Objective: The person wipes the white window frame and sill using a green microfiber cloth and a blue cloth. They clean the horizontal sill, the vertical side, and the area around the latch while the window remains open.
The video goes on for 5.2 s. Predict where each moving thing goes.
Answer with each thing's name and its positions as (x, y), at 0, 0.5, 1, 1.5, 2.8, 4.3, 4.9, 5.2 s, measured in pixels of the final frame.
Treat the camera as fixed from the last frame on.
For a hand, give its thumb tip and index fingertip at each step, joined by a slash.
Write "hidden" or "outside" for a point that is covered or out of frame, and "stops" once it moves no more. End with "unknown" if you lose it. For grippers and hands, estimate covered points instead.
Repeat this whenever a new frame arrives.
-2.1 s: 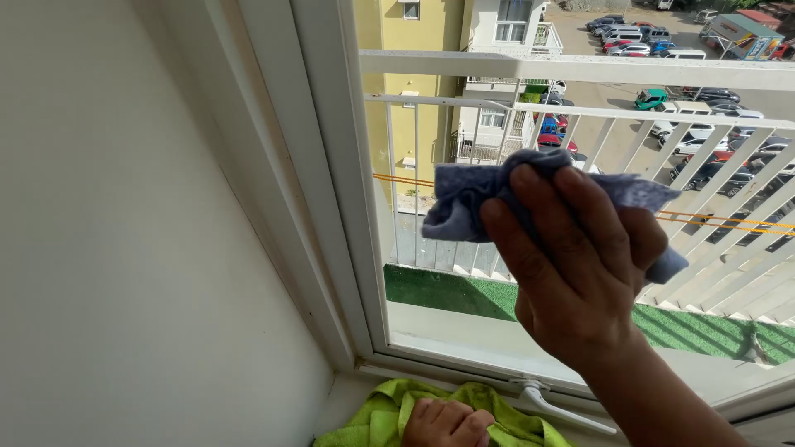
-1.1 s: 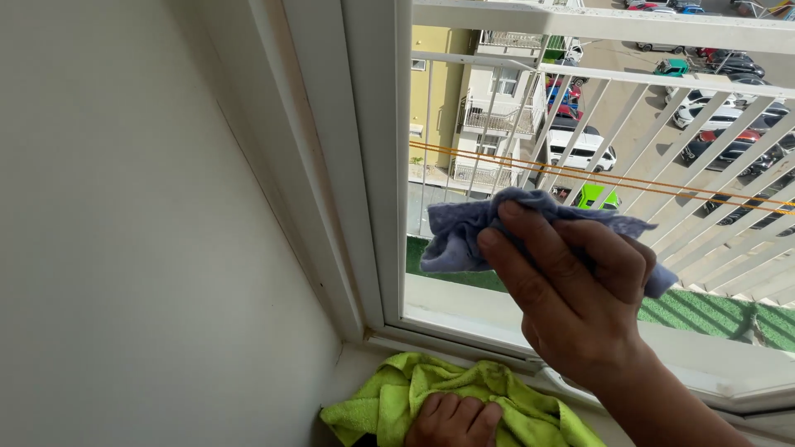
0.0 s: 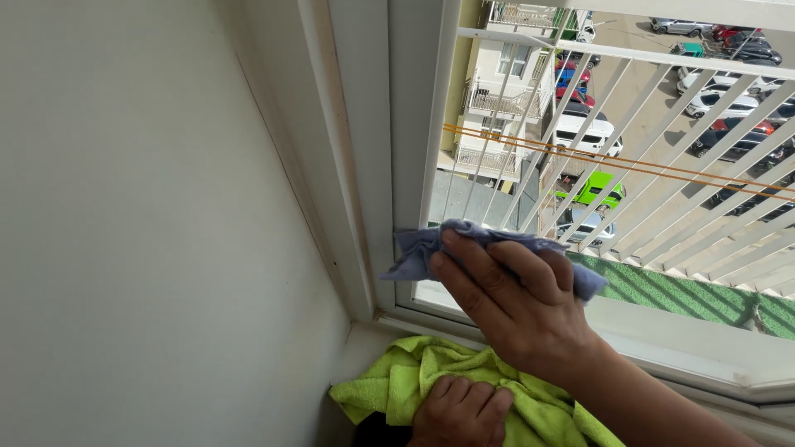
small blue cloth: (487, 253) (556, 216) (612, 231) (586, 322) (595, 386) (619, 368) (588, 374) (583, 352)
white-framed window sash: (596, 174) (596, 174) (596, 174) (596, 174) (596, 174) (596, 202) (596, 198) (594, 192)
white window latch handle: (580, 369) (580, 369) (580, 369) hidden (563, 366) (569, 349) (574, 342) (577, 339)
left hand: (496, 408)/(505, 392) (493, 404)/(504, 393) (497, 403)/(506, 392) (497, 406)/(509, 395) (518, 403)/(514, 387) stops
right hand: (465, 292)/(442, 260) (541, 247)/(511, 227) (610, 255)/(571, 237) (588, 355)/(541, 322) (603, 403)/(613, 389) (603, 370)/(589, 359) (581, 358)/(572, 340) (578, 340)/(570, 319)

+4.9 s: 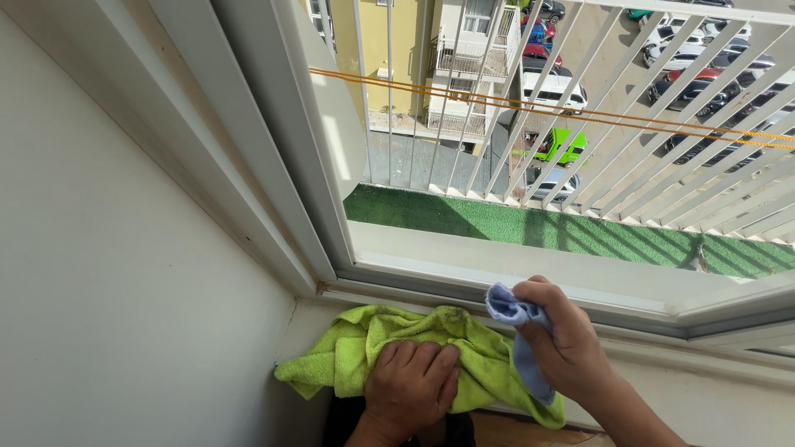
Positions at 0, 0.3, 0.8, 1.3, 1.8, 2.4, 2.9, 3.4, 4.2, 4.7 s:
small blue cloth: (524, 333) (522, 311) (608, 327) (648, 390) (641, 388) (631, 388) (617, 386) (610, 390) (631, 377) (634, 374)
green microfiber cloth: (420, 359) (420, 359) (420, 359) (424, 359) (422, 349) (446, 339) (447, 333) (449, 340) (439, 352) (447, 349)
left hand: (456, 365)/(455, 349) (457, 363)/(457, 349) (458, 367)/(449, 350) (399, 344)/(394, 330) (504, 326)/(484, 296) (524, 300)/(509, 285) (513, 298)/(505, 282) (495, 327)/(503, 293) (507, 318)/(510, 284) (494, 315)/(503, 280)
right hand: (518, 317)/(510, 300) (518, 300)/(510, 279) (601, 313)/(599, 277) (636, 392)/(638, 359) (632, 389)/(632, 359) (619, 392)/(616, 359) (606, 393)/(598, 360) (613, 402)/(598, 367) (626, 381)/(622, 355) (634, 382)/(625, 354)

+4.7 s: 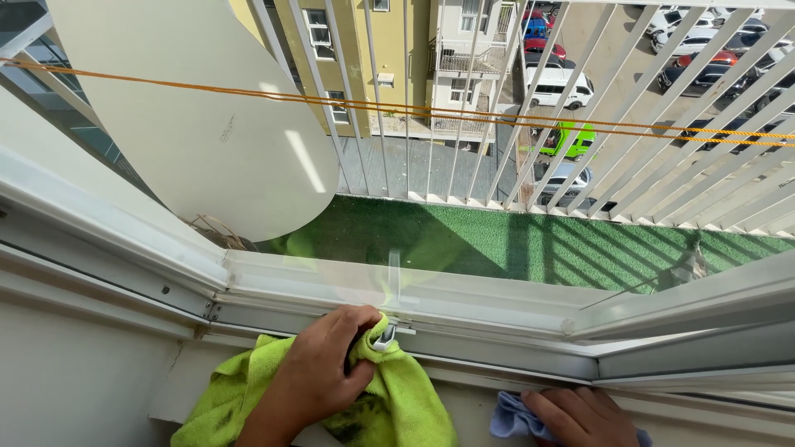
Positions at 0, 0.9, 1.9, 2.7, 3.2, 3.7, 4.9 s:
left hand: (368, 359)/(378, 319) (366, 341)/(389, 324) (393, 357)/(387, 332) (389, 353)/(391, 326) (392, 359)/(385, 342) (380, 356)/(384, 327) (382, 353)/(385, 324)
right hand: (530, 429)/(525, 395) (529, 425)/(523, 392) (543, 420)/(525, 393) (529, 421)/(523, 390) (531, 421)/(524, 391) (530, 425)/(523, 392) (540, 422)/(526, 390)

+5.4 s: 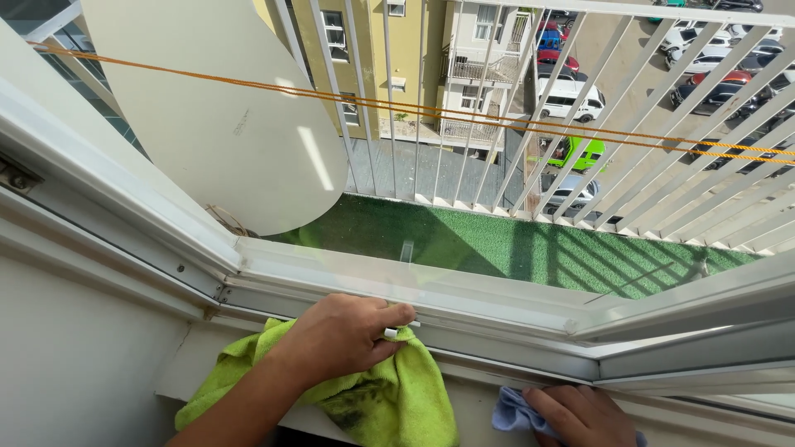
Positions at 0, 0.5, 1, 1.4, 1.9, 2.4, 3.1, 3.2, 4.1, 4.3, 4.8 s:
small blue cloth: (532, 413) (529, 414) (533, 410) (485, 410) (439, 392) (438, 394) (440, 391) (442, 390) (440, 391) stops
green microfiber cloth: (329, 385) (340, 387) (325, 383) (314, 386) (294, 384) (303, 378) (305, 376) (307, 376) (317, 377) stops
left hand: (396, 345)/(409, 318) (387, 344)/(403, 322) (342, 342)/(355, 332) (348, 355)/(339, 317) (395, 364)/(383, 295) (376, 339)/(382, 312) (374, 359)/(375, 317) (368, 360)/(354, 308) (377, 355)/(364, 308) stops
right hand: (538, 420)/(528, 392) (541, 419)/(527, 390) (537, 415)/(530, 386) (483, 417)/(482, 378) (438, 398)/(436, 366) (434, 397)/(437, 366) (435, 395)/(441, 363) (440, 395)/(442, 366) (437, 395)/(440, 363) (434, 395)/(438, 363) (427, 394)/(432, 364)

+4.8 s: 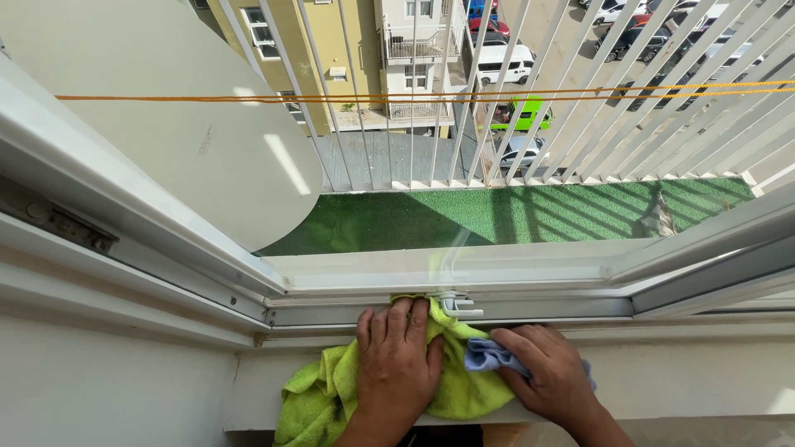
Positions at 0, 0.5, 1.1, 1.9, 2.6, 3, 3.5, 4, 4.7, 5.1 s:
small blue cloth: (502, 358) (506, 364) (594, 351) (590, 349) (591, 352) (592, 351) (593, 352) (593, 355) (592, 355) (553, 379)
green microfiber cloth: (391, 370) (395, 379) (402, 378) (403, 378) (472, 379) (472, 378) (468, 380) (467, 382) (495, 379) (463, 385)
left hand: (440, 336)/(423, 298) (435, 343)/(431, 309) (446, 335)/(441, 303) (445, 368)/(443, 341) (542, 339)/(479, 305) (542, 326)/(471, 300) (549, 300)/(478, 300) (568, 332)/(480, 293) (482, 372)/(448, 331) (491, 318)/(492, 309)
right hand: (495, 362)/(493, 334) (502, 366)/(496, 342) (593, 356)/(588, 330) (590, 355)/(583, 328) (589, 354)/(584, 331) (591, 355)/(585, 332) (590, 357)/(585, 331) (591, 356)/(586, 331) (590, 369)/(575, 323) (508, 377)/(473, 299)

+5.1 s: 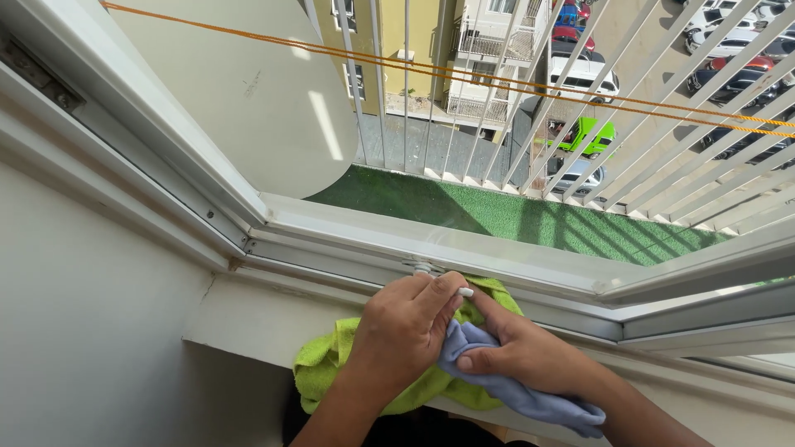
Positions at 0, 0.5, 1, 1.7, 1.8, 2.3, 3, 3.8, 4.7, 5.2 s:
small blue cloth: (509, 379) (497, 384) (481, 375) (482, 377) (483, 376) (482, 383) (515, 391) (512, 410) (621, 434) (614, 422)
green microfiber cloth: (404, 350) (401, 347) (405, 349) (427, 348) (431, 348) (427, 350) (443, 355) (440, 359) (541, 346) (490, 347)
white window latch handle: (441, 283) (455, 293) (439, 289) (436, 287) (439, 288) (428, 282) (423, 280) stops
left hand: (455, 294)/(460, 285) (456, 305)/(475, 286) (433, 292)/(449, 286) (438, 293)/(445, 291) (437, 293)/(444, 290) (435, 293)/(429, 285) (428, 290)/(423, 287) (417, 404)/(387, 397) (649, 389)/(620, 346) (585, 370)/(586, 302)
right hand: (460, 362)/(453, 280) (443, 357)/(443, 292) (439, 350)/(439, 313) (446, 351)/(449, 274) (447, 349)/(448, 271) (444, 349)/(453, 273) (487, 370)/(482, 307) (513, 424)/(507, 369) (608, 435)/(609, 396) (609, 435)/(613, 393)

